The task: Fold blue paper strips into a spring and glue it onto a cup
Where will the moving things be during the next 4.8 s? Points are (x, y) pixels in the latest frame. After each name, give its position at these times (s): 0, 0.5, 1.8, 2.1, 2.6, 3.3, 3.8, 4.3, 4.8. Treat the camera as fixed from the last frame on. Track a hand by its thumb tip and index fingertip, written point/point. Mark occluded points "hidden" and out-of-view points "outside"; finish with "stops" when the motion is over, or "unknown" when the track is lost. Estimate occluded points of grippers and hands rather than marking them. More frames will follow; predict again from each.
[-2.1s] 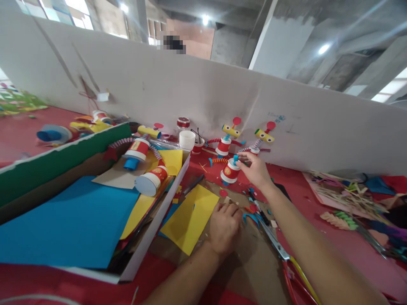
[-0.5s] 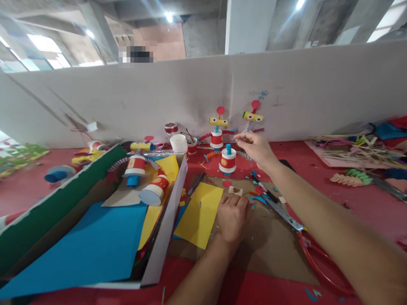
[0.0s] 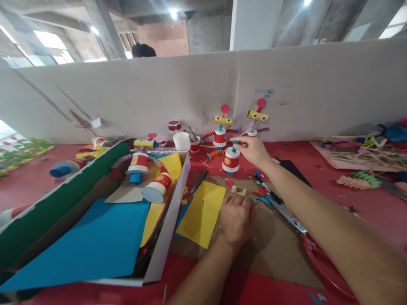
blue folded paper spring: (235, 147) (243, 154) (256, 197) (262, 201) (297, 180) (314, 180) (334, 176) (371, 187) (291, 204)
red and white cup with orange and striped spring arms: (231, 160) (231, 160) (231, 160) (231, 160) (231, 160) (248, 187) (275, 217) stops
left hand: (256, 202)/(251, 206) (242, 191)/(237, 178) (257, 199)/(250, 191) (258, 201)/(249, 191) (243, 174)/(228, 168) (264, 196)/(246, 181) (293, 238)/(268, 214) (291, 240)/(268, 217) (287, 242)/(268, 213)
right hand: (235, 145)/(229, 139) (242, 155)/(240, 147) (260, 202)/(256, 192) (260, 204)/(254, 195) (290, 183)/(288, 176) (308, 177)/(312, 175) (327, 173)/(332, 171) (358, 189)/(366, 179) (289, 211)/(282, 200)

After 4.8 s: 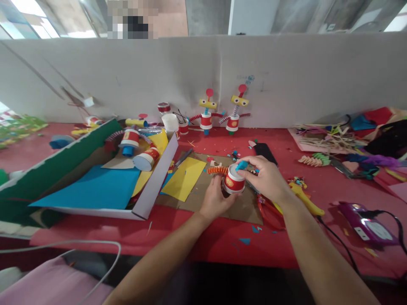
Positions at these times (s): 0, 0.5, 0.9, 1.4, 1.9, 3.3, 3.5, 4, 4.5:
blue folded paper spring: (242, 166) (241, 167) (242, 169) (243, 176) (209, 179) hidden hidden hidden hidden
red and white cup with orange and striped spring arms: (235, 180) (234, 180) (234, 180) (242, 183) (242, 183) (234, 179) stops
yellow hot glue gun: (303, 196) (303, 196) (303, 196) (303, 196) (303, 196) (271, 166) (270, 165) (276, 165) (301, 176)
left hand: (239, 194)/(230, 177) (239, 197)/(229, 176) (238, 200)/(225, 176) (236, 189)/(244, 165) (212, 182)/(209, 168) (241, 195)/(227, 176) (240, 193)/(228, 178) (241, 193)/(228, 178) (238, 196)/(225, 177)
right hand: (239, 170)/(235, 163) (238, 173)/(234, 161) (247, 174)/(245, 158) (243, 179)/(240, 169) (306, 198)/(303, 192) (265, 179)/(278, 192) (265, 180)/(282, 193) (268, 180)/(288, 194) (296, 179)/(300, 180)

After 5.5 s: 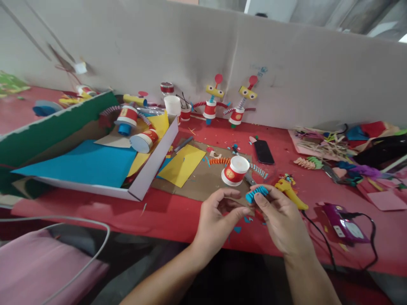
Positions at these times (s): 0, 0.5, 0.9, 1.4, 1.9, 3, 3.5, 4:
blue folded paper spring: (257, 194) (254, 199) (258, 176) (245, 158) (243, 159) stops
left hand: (249, 210)/(241, 196) (247, 205)/(243, 199) (243, 199)/(237, 184) (240, 185)/(227, 167) (238, 183)/(230, 169) stops
right hand: (255, 194)/(252, 189) (250, 204)/(251, 192) (255, 179)/(256, 168) (243, 162)/(244, 154) (244, 162)/(242, 155) (241, 161)/(239, 155) (256, 154)/(248, 147) (248, 161)/(242, 156)

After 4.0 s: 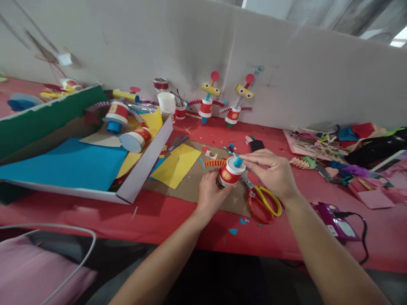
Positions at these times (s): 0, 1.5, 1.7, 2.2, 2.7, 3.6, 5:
blue folded paper spring: (238, 162) (236, 163) (236, 164) (238, 163) (239, 162) (236, 159) (213, 115)
red and white cup with orange and striped spring arms: (231, 172) (230, 172) (231, 172) (230, 171) (230, 171) (231, 172) (212, 130)
left hand: (235, 184)/(225, 170) (235, 183)/(226, 171) (236, 183)/(226, 170) (234, 183)/(224, 170) (234, 184)/(225, 170) (234, 184)/(226, 170) (219, 143)/(209, 131)
right hand: (245, 162)/(239, 157) (241, 166)/(232, 165) (240, 165)/(231, 169) (243, 165)/(236, 162) (242, 166)/(237, 164) (263, 162)/(256, 154) (246, 218)/(238, 213)

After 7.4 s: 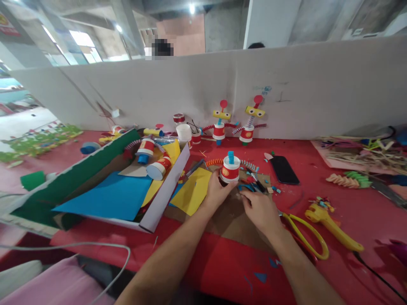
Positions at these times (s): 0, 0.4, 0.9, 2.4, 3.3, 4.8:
small yellow paper sheet: (191, 191) (201, 186) (200, 190) (204, 203) (193, 200) (193, 200)
left hand: (237, 182)/(226, 169) (199, 186)/(200, 182) (198, 190)/(190, 184) (190, 197)/(184, 186) (223, 187)/(214, 174) (148, 195)/(151, 200)
right hand: (245, 196)/(239, 195) (245, 196)/(238, 193) (238, 202)/(231, 199) (227, 215)/(211, 215) (230, 206)/(221, 204) (231, 208)/(224, 206)

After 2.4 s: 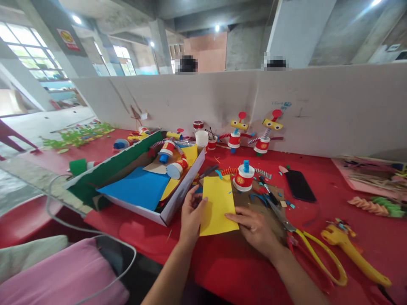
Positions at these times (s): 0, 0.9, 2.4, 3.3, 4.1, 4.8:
small yellow paper sheet: (218, 204) (206, 201) stops
large blue paper sheet: (137, 187) (137, 187) (137, 187) (144, 187) (127, 180) (123, 179)
large yellow paper sheet: (178, 175) (178, 175) (178, 175) (178, 175) (168, 170) (160, 173)
plain red and white paper cup: (177, 169) (177, 169) (177, 169) (173, 156) (177, 162) (177, 162)
left hand: (206, 197)/(200, 186) (236, 192)/(227, 179) (171, 189)/(172, 194) (171, 163)/(167, 155) (152, 189)/(158, 189) (150, 183)/(155, 181)
right hand: (239, 219)/(224, 217) (242, 211)/(233, 208) (242, 214)/(235, 211) (243, 220)/(235, 215) (244, 220)/(235, 216) (169, 184)/(165, 182)

